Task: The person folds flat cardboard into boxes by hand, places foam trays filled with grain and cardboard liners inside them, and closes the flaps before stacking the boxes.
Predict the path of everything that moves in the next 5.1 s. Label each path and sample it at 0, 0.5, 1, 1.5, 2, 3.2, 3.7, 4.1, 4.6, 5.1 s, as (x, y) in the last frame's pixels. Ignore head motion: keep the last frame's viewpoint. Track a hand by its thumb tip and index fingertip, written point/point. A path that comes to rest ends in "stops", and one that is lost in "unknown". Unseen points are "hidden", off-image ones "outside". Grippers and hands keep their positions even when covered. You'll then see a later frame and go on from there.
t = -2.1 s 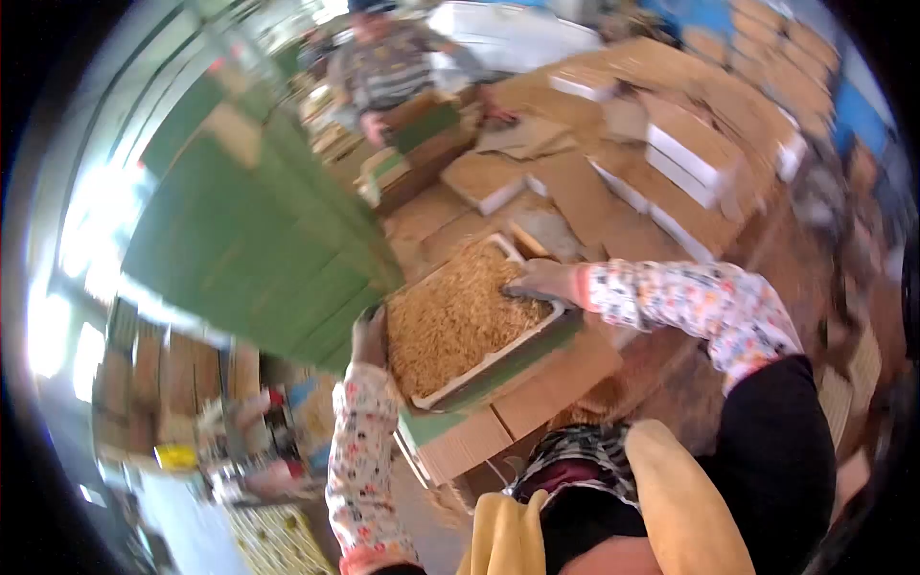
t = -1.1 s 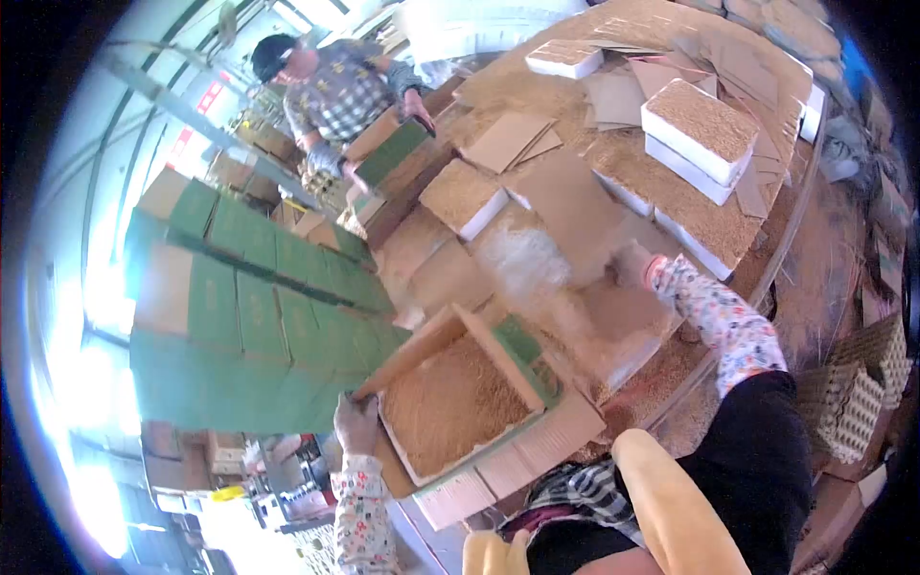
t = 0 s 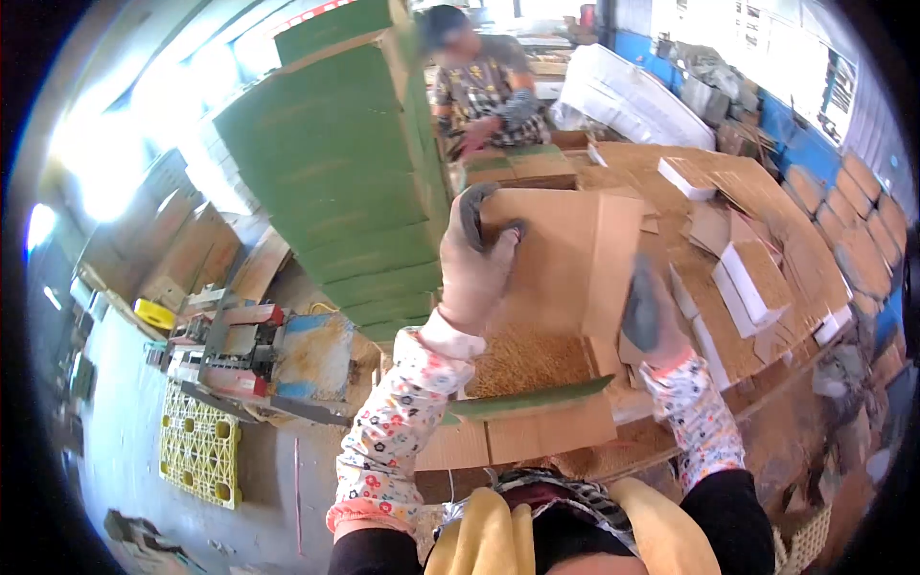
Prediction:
green and brown cardboard box: (525, 371) (525, 371) (513, 359) (516, 352) (485, 49) (294, 32) stops
brown cardboard liner: (553, 266) (531, 308) hidden hidden hidden hidden hidden hidden hidden hidden
green and brown cardboard box: (510, 436) (510, 436) (510, 436) (510, 436) (510, 436) (485, 363) (517, 327) (516, 341) (544, 325) (484, 347)
left hand: (524, 231)/(490, 189) (468, 273)/(459, 248) (543, 348)/(542, 323) (468, 357)/(466, 358) (225, 126)/(194, 118) (351, 427)/(359, 397) (490, 372)/(471, 376) (449, 343)/(403, 315) (436, 392)/(436, 362) (422, 311)/(409, 291)
right hand: (639, 266)/(616, 246) (594, 293)/(596, 259) (561, 363)/(544, 326) (564, 332)/(567, 325) (544, 136)/(551, 113) (659, 327)/(652, 305) (583, 275)/(585, 246) (578, 245)/(564, 242) (596, 321)/(594, 309) (615, 282)/(607, 285)

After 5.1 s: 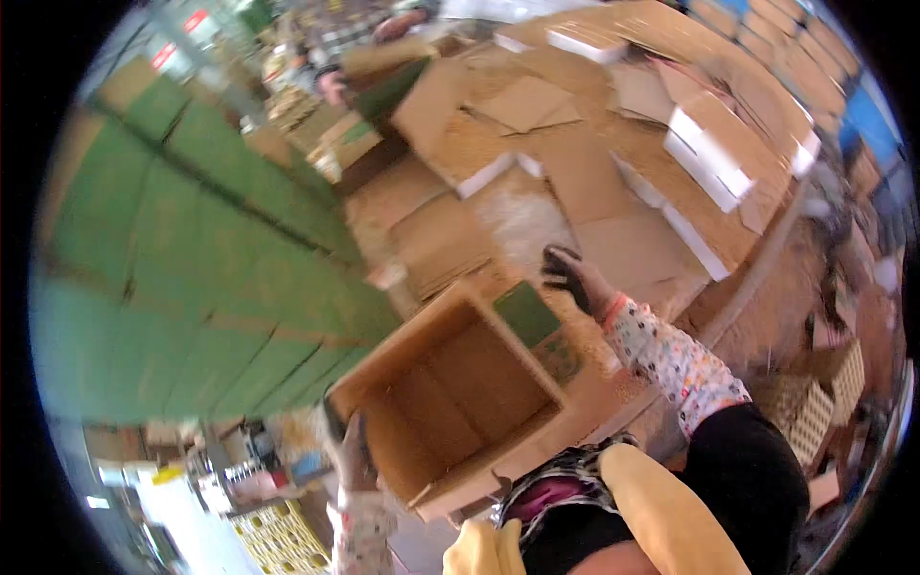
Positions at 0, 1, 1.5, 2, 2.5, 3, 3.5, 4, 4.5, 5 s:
green and brown cardboard box: (446, 400) (442, 391) (494, 378) (457, 400) (450, 386) (460, 382) (478, 503) (450, 453) (460, 406) hidden
white foam tray of grain: (719, 141) (716, 164) (480, 305) (451, 388) (467, 394) (467, 394) hidden hidden hidden hidden
brown cardboard liner: (632, 252) (632, 252) (632, 252) (632, 252) (628, 257) (602, 258) (444, 400) (451, 428) (451, 428) hidden
left hand: (359, 411)/(335, 390) (359, 408)/(332, 387) (344, 349)/(346, 332) (362, 377)/(353, 363) (379, 392)/(351, 375) (374, 382)/(341, 377) (429, 457)/(376, 412) (366, 418)/(353, 392) (403, 406)/(411, 405) unknown
right hand: (564, 246)/(554, 246) (748, 200)/(731, 196) (606, 293)/(596, 287) (518, 398)/(527, 354) (649, 274)/(672, 261) (654, 266)/(657, 252) (533, 380)/(513, 320) (516, 342)/(487, 305) (563, 341)/(551, 314) (245, 257)/(246, 177)

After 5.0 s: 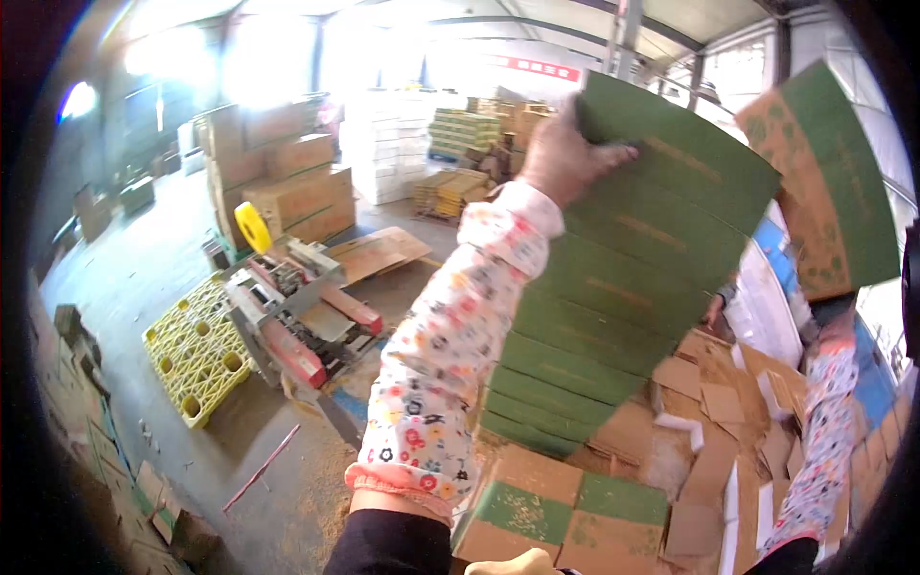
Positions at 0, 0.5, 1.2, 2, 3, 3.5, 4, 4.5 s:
green and brown cardboard box: (819, 180) (668, 188) (681, 137) (689, 87) stops
tall stack of green boxes: (618, 280) (618, 280) (607, 284) (599, 277) stops
pile of flattened cardboard boxes: (563, 520) (563, 520) (563, 520) (563, 520) (627, 563) (646, 567) stops
green and brown cardboard box: (563, 517) (563, 517) (563, 517) (563, 517) (628, 559) (646, 563) stops
left hand: (637, 153)/(591, 101) (607, 151)/(547, 119) (577, 40)/(543, 43) (499, 456)/(506, 460) (544, 563)/outside outside/(674, 554) outside outside
right hand: (730, 362)/(739, 338) (608, 406)/(621, 374) (592, 433)/(558, 412) (681, 539)/(688, 532) outside outside outside outside

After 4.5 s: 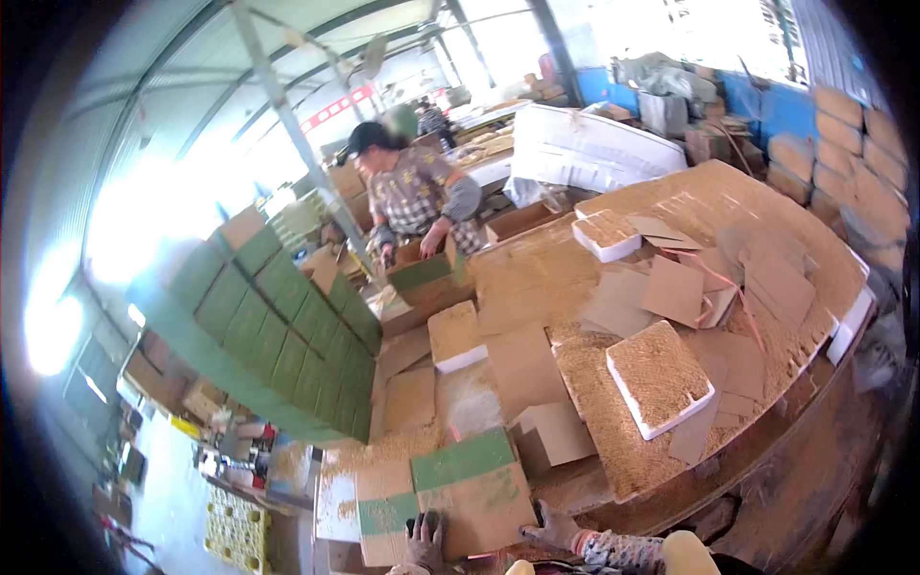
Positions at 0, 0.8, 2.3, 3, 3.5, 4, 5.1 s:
left hand: (452, 544)/(440, 518) (447, 541)/(437, 518) (392, 554)/(373, 529) (334, 574)/(350, 567) outside outside (224, 573)/(235, 574)
right hand: (521, 531)/(535, 502) (512, 537)/(532, 503) (445, 523)/(448, 484) (382, 561)/(382, 531) (361, 573)/(376, 549) (361, 571)/(378, 549) outside/(372, 567)

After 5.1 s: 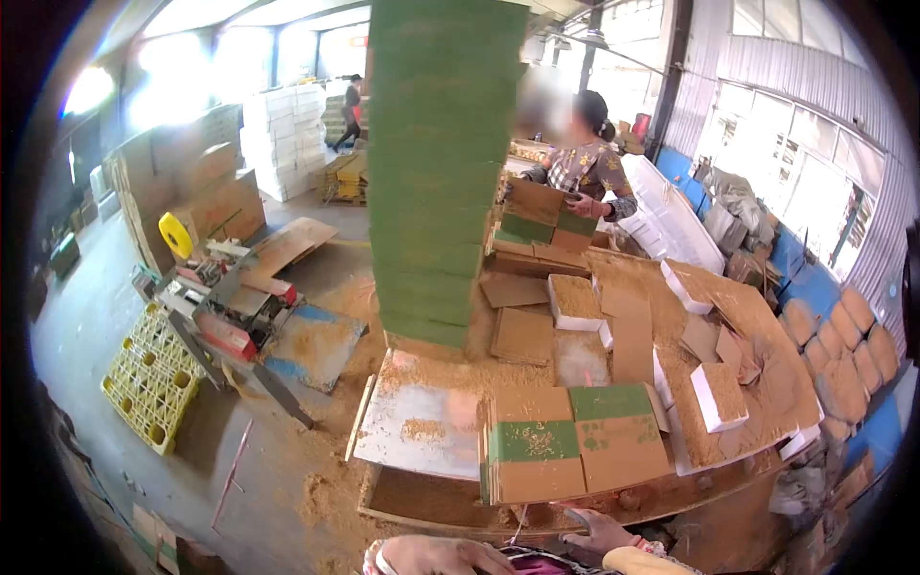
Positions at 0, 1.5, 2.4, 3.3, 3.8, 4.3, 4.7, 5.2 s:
left hand: (488, 572)/(517, 563) (702, 470)/(702, 474) (703, 447)/(705, 445) (686, 479)/(689, 479) (691, 484)/(704, 468) (701, 460)/(706, 445) (621, 432)/(610, 426) (551, 470)/(510, 450)
right hand: (562, 538)/(565, 506) (628, 471)/(625, 449) (638, 461)/(630, 444) (710, 259)/(712, 235) (645, 438)/(631, 418) (625, 455)/(624, 433) (614, 464)/(617, 441) (601, 462)/(612, 440)

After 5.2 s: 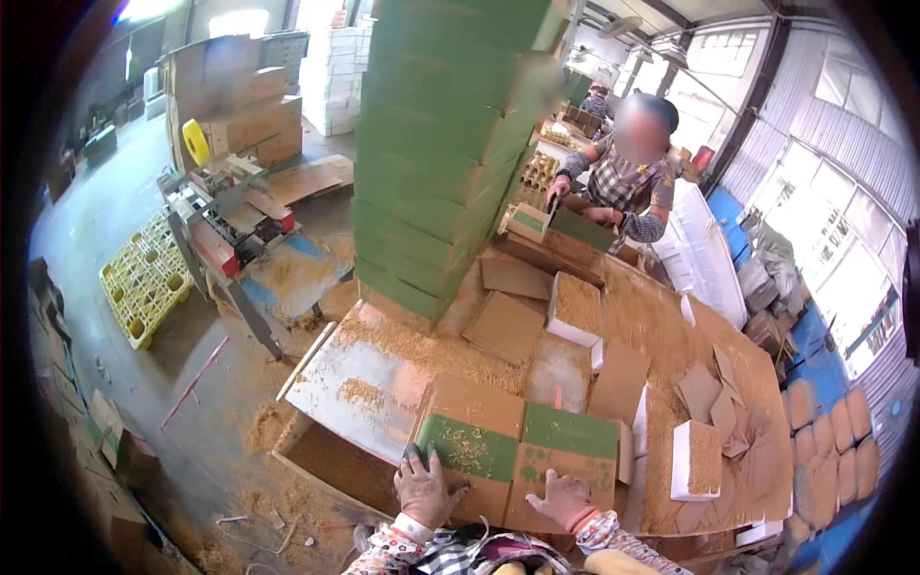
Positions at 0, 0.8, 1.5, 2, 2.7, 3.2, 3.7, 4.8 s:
green and brown cardboard box: (517, 453) (517, 453) (517, 453) (526, 457) (605, 449) (595, 429) (568, 447) (539, 437)
left hand: (466, 489)/(427, 449) (466, 484)/(447, 452) (448, 414)/(434, 383) (422, 461)/(410, 452) (535, 415)/(528, 399) (619, 471)/(606, 444) (539, 400)/(526, 383) (549, 384)/(552, 355)
right hand: (529, 499)/(554, 478) (535, 496)/(556, 482) (570, 503)/(576, 490) (623, 509)/(634, 488) (711, 467)/(713, 456) (649, 398)/(678, 385) (659, 453)/(661, 428) (701, 474)/(701, 488)

